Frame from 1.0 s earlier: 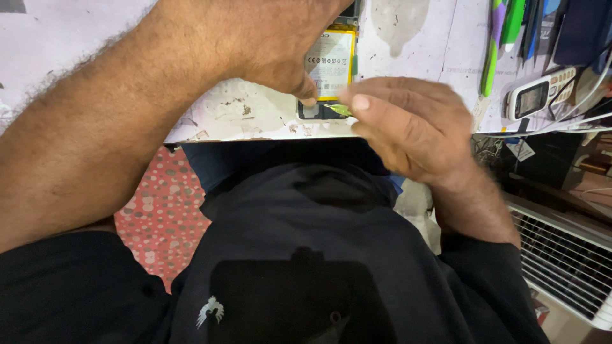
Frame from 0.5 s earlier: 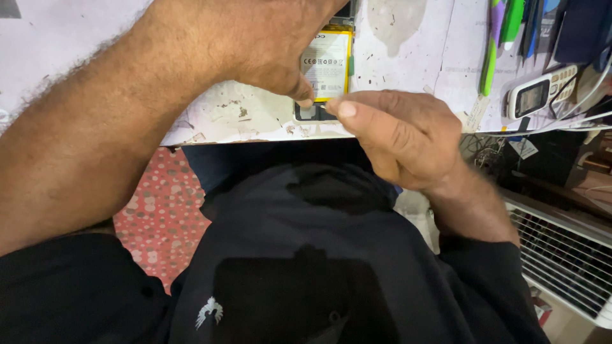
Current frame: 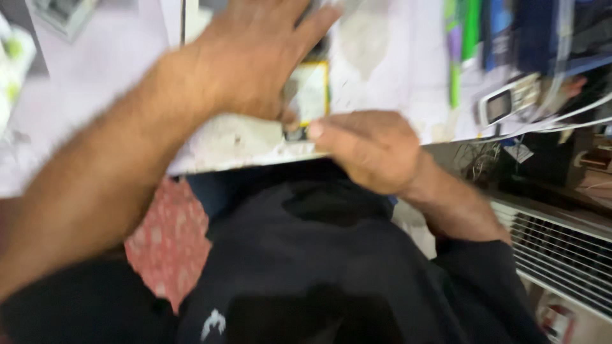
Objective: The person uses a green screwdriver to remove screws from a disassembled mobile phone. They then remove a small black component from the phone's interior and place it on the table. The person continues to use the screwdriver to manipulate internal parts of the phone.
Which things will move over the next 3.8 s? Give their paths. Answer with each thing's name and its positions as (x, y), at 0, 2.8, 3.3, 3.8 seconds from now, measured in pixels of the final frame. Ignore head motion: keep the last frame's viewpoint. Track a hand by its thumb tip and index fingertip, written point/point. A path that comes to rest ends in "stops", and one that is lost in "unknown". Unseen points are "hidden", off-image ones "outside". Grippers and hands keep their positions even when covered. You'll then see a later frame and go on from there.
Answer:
green precision screwdriver: hidden (210, 27) outside outside
right hand: (321, 139)/(310, 126) (207, 25)/outside outside outside

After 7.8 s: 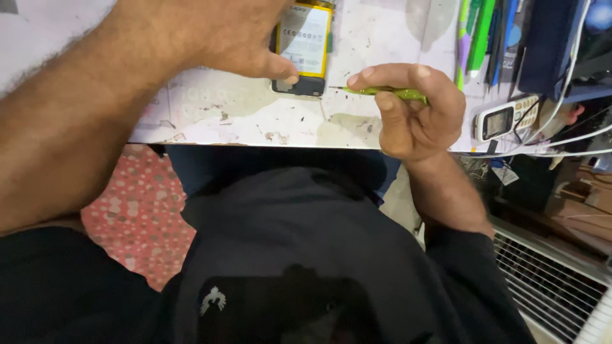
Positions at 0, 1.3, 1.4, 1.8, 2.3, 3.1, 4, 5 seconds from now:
green precision screwdriver: (382, 93) (360, 89) (353, 84) (351, 77) (358, 72) (360, 76) (353, 80) (358, 72)
opened smartphone with yellow-edged battery: (304, 32) (310, 36) (306, 34) (315, 21) (315, 19) (311, 28) stops
left hand: (284, 84)/(274, 20) (286, 75)/(296, 5) (287, 81)/outside (286, 65)/outside (285, 68)/outside (284, 68)/outside (286, 73)/outside (291, 70)/(293, 0)
right hand: (388, 91)/(426, 62) (350, 91)/(378, 66) (352, 92)/(372, 69) (359, 77)/(357, 61) (358, 73)/(368, 41) (362, 76)/(370, 53) (347, 82)/(364, 52) (348, 71)/(367, 41)

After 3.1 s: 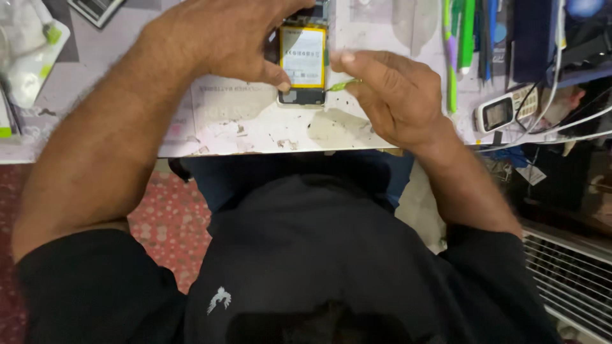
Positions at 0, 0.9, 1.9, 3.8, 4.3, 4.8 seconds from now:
green precision screwdriver: (346, 85) (342, 90) (344, 82) outside outside outside
left hand: (282, 87)/(304, 3) (285, 91)/(287, 24) (289, 89)/(285, 28) unknown
right hand: (349, 85)/(351, 63) (337, 93)/(346, 64) (337, 82)/(346, 54) outside outside outside

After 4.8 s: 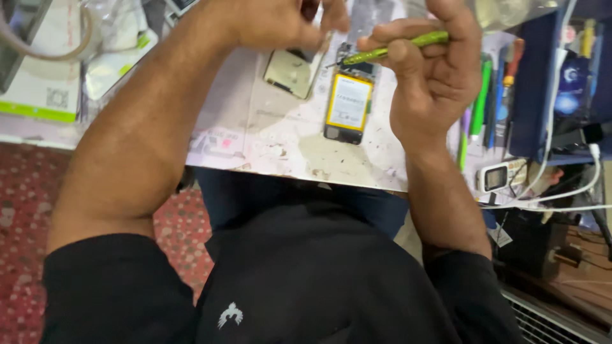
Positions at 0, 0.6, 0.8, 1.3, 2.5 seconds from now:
green precision screwdriver: (390, 50) (432, 29) (431, 29) (428, 35) (422, 144)
right hand: (394, 45)/outside (451, 24)/outside (450, 21)/outside (436, 33)/outside (424, 145)/(464, 124)

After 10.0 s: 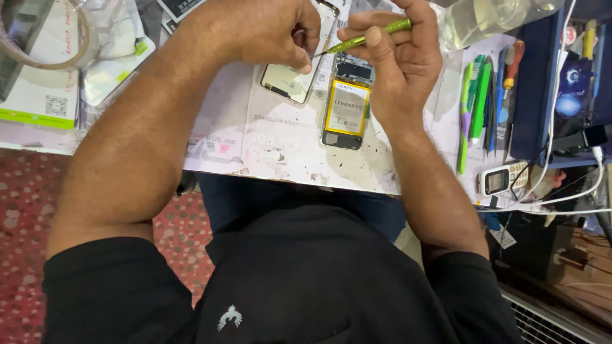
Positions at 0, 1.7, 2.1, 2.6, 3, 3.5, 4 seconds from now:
green precision screwdriver: (365, 38) (357, 49) (383, 40) (388, 39) (398, 41) (413, 31) (415, 29)
left hand: (306, 69)/(307, 52) (297, 31)/(302, 27) (312, 66)/(319, 48) (321, 63)/(327, 54) (320, 68)/(327, 58) (328, 63)/(333, 46) (335, 49)/(334, 41)
right hand: (371, 32)/outside (353, 46)/(374, 8) (390, 33)/outside (396, 31)/outside (407, 38)/(429, 6) (424, 29)/outside (427, 28)/outside

